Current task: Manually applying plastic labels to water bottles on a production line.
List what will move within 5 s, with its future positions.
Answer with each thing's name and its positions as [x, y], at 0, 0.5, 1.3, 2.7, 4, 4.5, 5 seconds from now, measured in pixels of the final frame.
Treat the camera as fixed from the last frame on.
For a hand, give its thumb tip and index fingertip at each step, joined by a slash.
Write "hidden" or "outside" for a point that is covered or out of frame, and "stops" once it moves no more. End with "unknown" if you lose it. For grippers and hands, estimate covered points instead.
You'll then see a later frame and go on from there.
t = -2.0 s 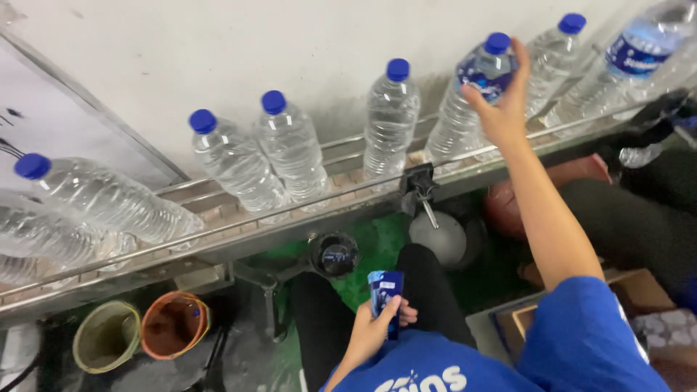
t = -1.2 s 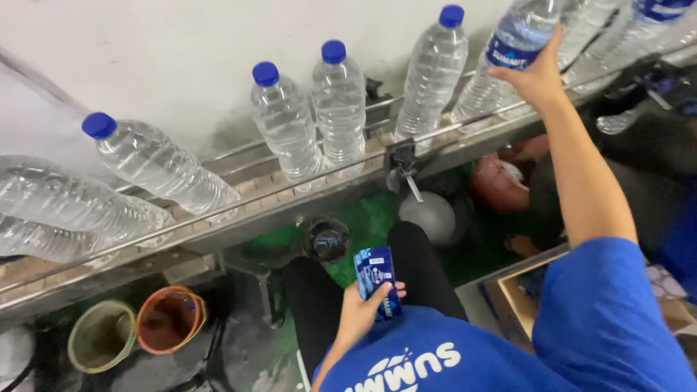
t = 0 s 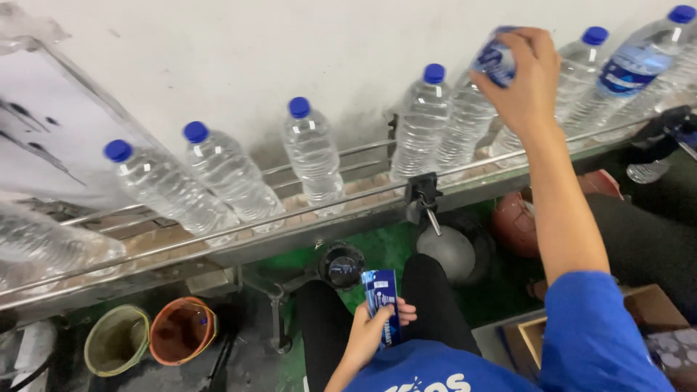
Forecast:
first stack of blue labels: [381, 303] [378, 305] [361, 277] [344, 191] [349, 196] [363, 272] [352, 247]
blue sleeve label: [498, 58] [532, 56] [532, 56] hidden hidden hidden hidden
blue sleeve label: hidden hidden [449, 77] [648, 71] [648, 71] [648, 71] hidden
blue sleeve label: hidden hidden hidden [309, 200] [507, 106] [570, 97] [570, 97]
left hand: [392, 304]/[404, 304] [394, 300]/[390, 302] [361, 281]/[369, 284] [351, 199]/[349, 200] [349, 204]/[356, 199] [379, 276]/[380, 274] [359, 243]/[372, 247]
right hand: [473, 70]/[497, 33] [493, 127]/[548, 86] [440, 85]/[442, 72] [353, 214]/[366, 203] [489, 116]/[558, 72] [373, 288]/[375, 276] [394, 169]/[407, 163]

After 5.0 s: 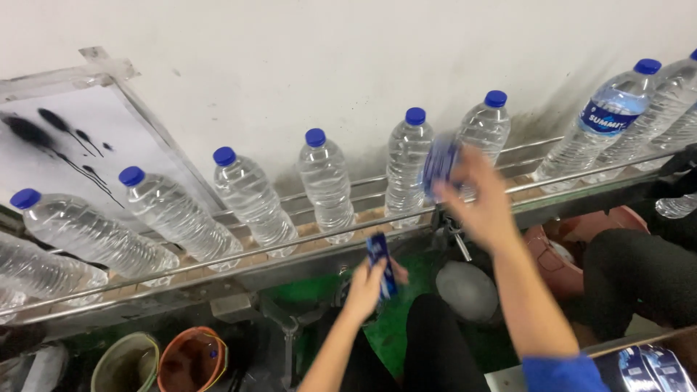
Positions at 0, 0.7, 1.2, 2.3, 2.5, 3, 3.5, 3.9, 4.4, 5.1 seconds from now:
first stack of blue labels: [381, 265] [367, 225] [364, 225] [383, 228] [377, 225] [378, 216] [409, 225] [402, 210] [384, 221] [392, 210]
blue sleeve label: [441, 167] [470, 122] [512, 132] [601, 107] [601, 107] [601, 107] [601, 107] [601, 107] hidden hidden
blue sleeve label: hidden hidden hidden [457, 112] [458, 116] [493, 125] [527, 113] stops
blue sleeve label: hidden hidden hidden hidden hidden hidden hidden [434, 175] [456, 113] [517, 123]
left hand: [388, 260]/[401, 265] [371, 232]/[374, 227] [368, 229]/[369, 222] [381, 232]/[388, 227] [382, 226]/[387, 229] [381, 229]/[380, 219] [438, 228]/[434, 225] [408, 212]/[422, 226] [390, 220]/[398, 224] [383, 221]/[387, 213]
right hand: [428, 183]/[439, 179] [451, 138]/[487, 103] [487, 156]/[523, 128] [438, 116]/[446, 89] [444, 131]/[465, 88] [470, 158]/[540, 99] [415, 246]/[417, 208] [437, 188]/[450, 181] [451, 124]/[479, 81] [492, 150]/[532, 114]

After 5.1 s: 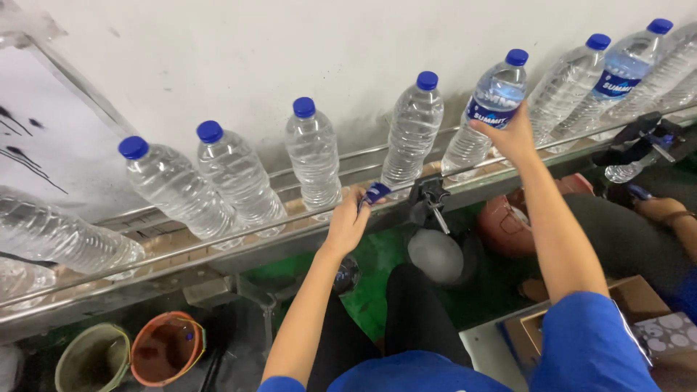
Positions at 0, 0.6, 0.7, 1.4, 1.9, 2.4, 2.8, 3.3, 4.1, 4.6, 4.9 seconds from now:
second stack of blue labels: hidden hidden hidden hidden hidden [596, 344] [598, 335] [598, 336] [497, 291] [360, 246] [364, 247]
blue sleeve label: [495, 103] [537, 108] [537, 108] [537, 108] [537, 108] hidden hidden hidden hidden hidden hidden
blue sleeve label: hidden [391, 212] [397, 217] [444, 107] [486, 119] [576, 100] [576, 100] hidden hidden hidden hidden
left hand: [365, 206]/[368, 198] [373, 206]/[377, 199] [368, 209]/[376, 210] [366, 224]/[369, 219] [362, 227]/[368, 221] [363, 222]/[370, 218] [364, 219]/[372, 216] [363, 216]/[373, 210] [483, 308]/[479, 255] [393, 236]/[388, 237] [387, 241]/[382, 241]
right hand: [469, 130]/[506, 94] [401, 213]/[406, 202] [401, 221]/[409, 209] [417, 126]/[466, 62] [456, 141]/[494, 98] [586, 327]/[585, 313] [595, 329]/[583, 308] [597, 327]/[575, 306] [521, 294]/[508, 285] [381, 265]/[377, 223] [384, 252]/[382, 243]

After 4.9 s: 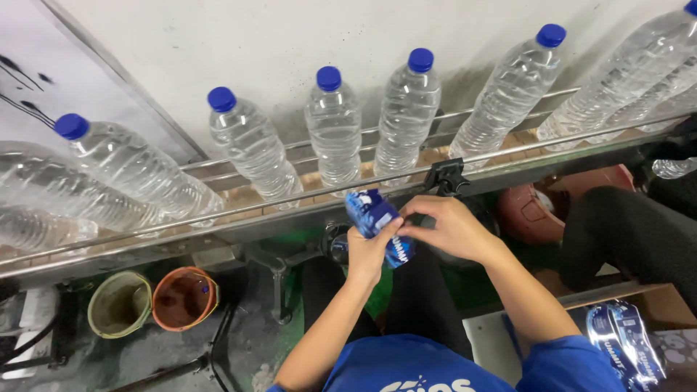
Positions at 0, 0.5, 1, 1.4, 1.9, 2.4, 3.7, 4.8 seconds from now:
second stack of blue labels: [379, 225] [373, 231] [378, 233] [382, 233] [385, 233] [384, 292] [409, 297] [395, 298]
blue sleeve label: hidden [526, 56] [503, 79] [578, 75] [578, 75] [578, 75] [578, 75] hidden
blue sleeve label: hidden hidden hidden hidden [456, 151] [496, 70] [612, 74] [612, 74]
blue sleeve label: hidden hidden hidden hidden hidden hidden [468, 57] [542, 81]
left hand: [405, 220]/[400, 219] [375, 218]/[393, 216] [391, 234]/[398, 223] [403, 235]/[395, 228] [403, 231]/[406, 239] [395, 301]/[392, 303] [420, 309]/[420, 321] [402, 316]/[409, 311]
right hand: [401, 233]/[400, 223] [502, 69]/[508, 51] [490, 91]/[547, 37] [509, 114]/[613, 62] [455, 165]/[476, 154] [477, 84]/[533, 24] [443, 76]/[447, 58] [512, 103]/[545, 74]

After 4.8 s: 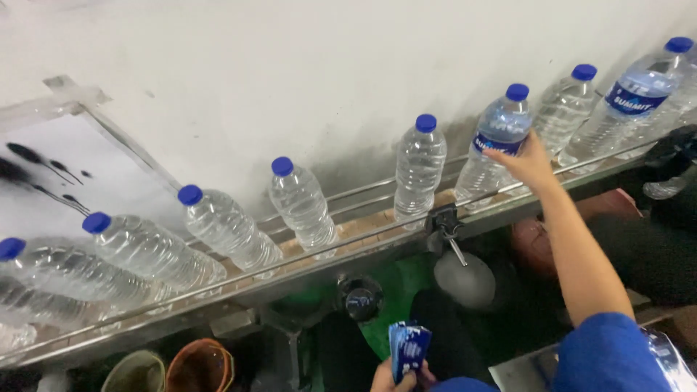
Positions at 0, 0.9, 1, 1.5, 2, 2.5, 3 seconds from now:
second stack of blue labels: [408, 350] [385, 327] [384, 331] [370, 323] [325, 336] [363, 320] [363, 314]
blue sleeve label: [501, 134] [566, 115] [566, 115] [566, 115] hidden hidden hidden
blue sleeve label: hidden [411, 274] [423, 187] [423, 140] [458, 142] [498, 134] [498, 134]
left hand: [418, 369]/[425, 363] [399, 329]/[400, 331] [402, 334]/[398, 334] [391, 333]/[389, 335] [339, 339]/[343, 329] [386, 327]/[379, 323] [378, 310]/[393, 316]
right hand: [485, 152]/[510, 124] [422, 288]/[415, 277] [421, 207]/[416, 195] [411, 157]/[432, 96] [442, 159]/[482, 110] [482, 161]/[548, 117] [405, 309]/[403, 307]

